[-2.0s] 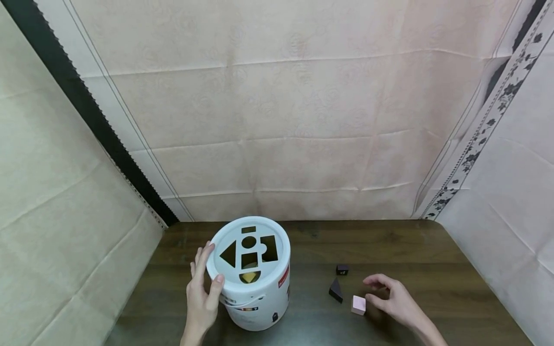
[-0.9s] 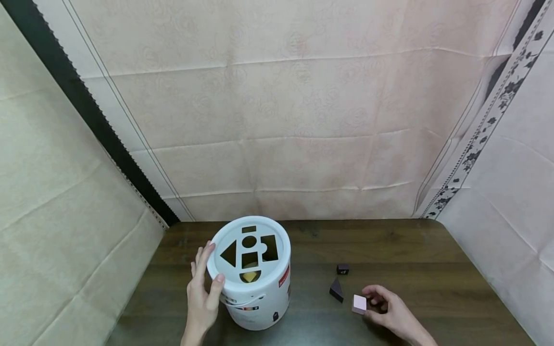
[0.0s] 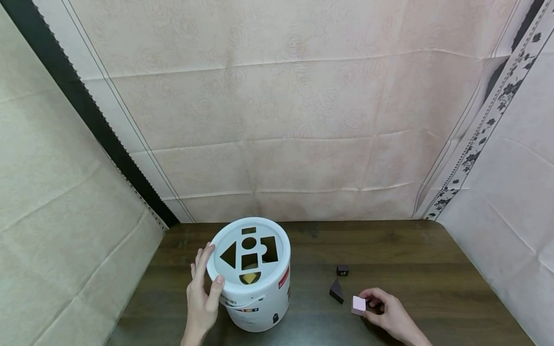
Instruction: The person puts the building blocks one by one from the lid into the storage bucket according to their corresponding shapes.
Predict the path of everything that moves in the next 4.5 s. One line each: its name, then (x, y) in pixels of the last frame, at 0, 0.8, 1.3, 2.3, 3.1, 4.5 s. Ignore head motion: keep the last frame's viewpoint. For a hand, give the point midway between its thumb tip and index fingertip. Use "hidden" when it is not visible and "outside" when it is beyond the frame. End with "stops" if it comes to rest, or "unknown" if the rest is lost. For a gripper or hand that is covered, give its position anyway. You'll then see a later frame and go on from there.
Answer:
pink cube block: (358, 306) (353, 284) (343, 271) (318, 252) (290, 246) (250, 257)
right hand: (360, 306) (354, 284) (344, 271) (319, 252) (291, 246) (252, 257)

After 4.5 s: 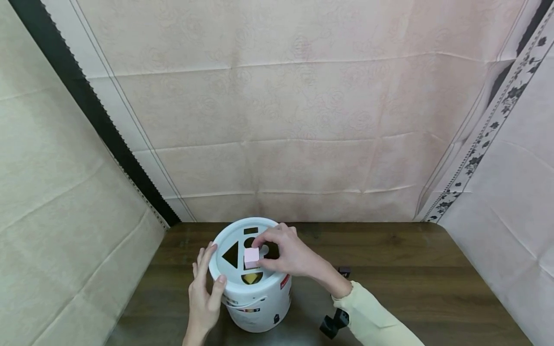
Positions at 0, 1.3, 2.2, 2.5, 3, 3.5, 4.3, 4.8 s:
small dark rectangular block: (345, 271) (345, 271) (345, 271) (345, 271) (345, 271) (344, 272) (340, 263) (326, 244)
right hand: (254, 257) (336, 260) (348, 266) (348, 267) (346, 269) (344, 270) (341, 261) (328, 242)

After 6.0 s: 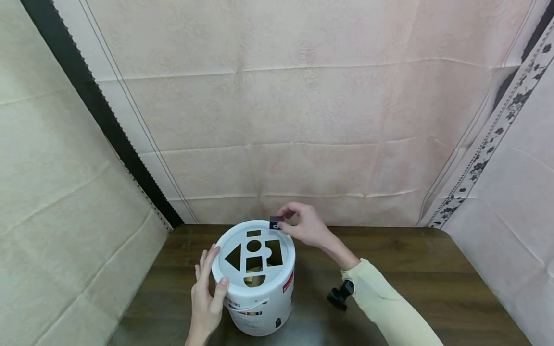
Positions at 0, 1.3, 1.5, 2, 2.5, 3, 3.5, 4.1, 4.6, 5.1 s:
dark purple triangular block: (340, 297) (340, 297) (340, 297) (340, 297) (340, 297) (340, 297) (340, 297) (338, 296) (336, 285) (331, 270)
right hand: (276, 221) (270, 224) (294, 224) (339, 253) (349, 278) (347, 289) (342, 293) (339, 294) (337, 284) (332, 269)

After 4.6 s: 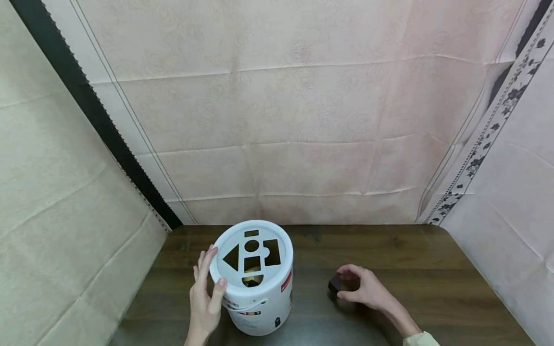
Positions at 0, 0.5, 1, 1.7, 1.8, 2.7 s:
dark purple triangular block: (335, 284) (329, 269) (315, 248) (279, 238) (275, 237) (235, 250)
right hand: (336, 283) (330, 268) (318, 247) (282, 238) (277, 238) (237, 251)

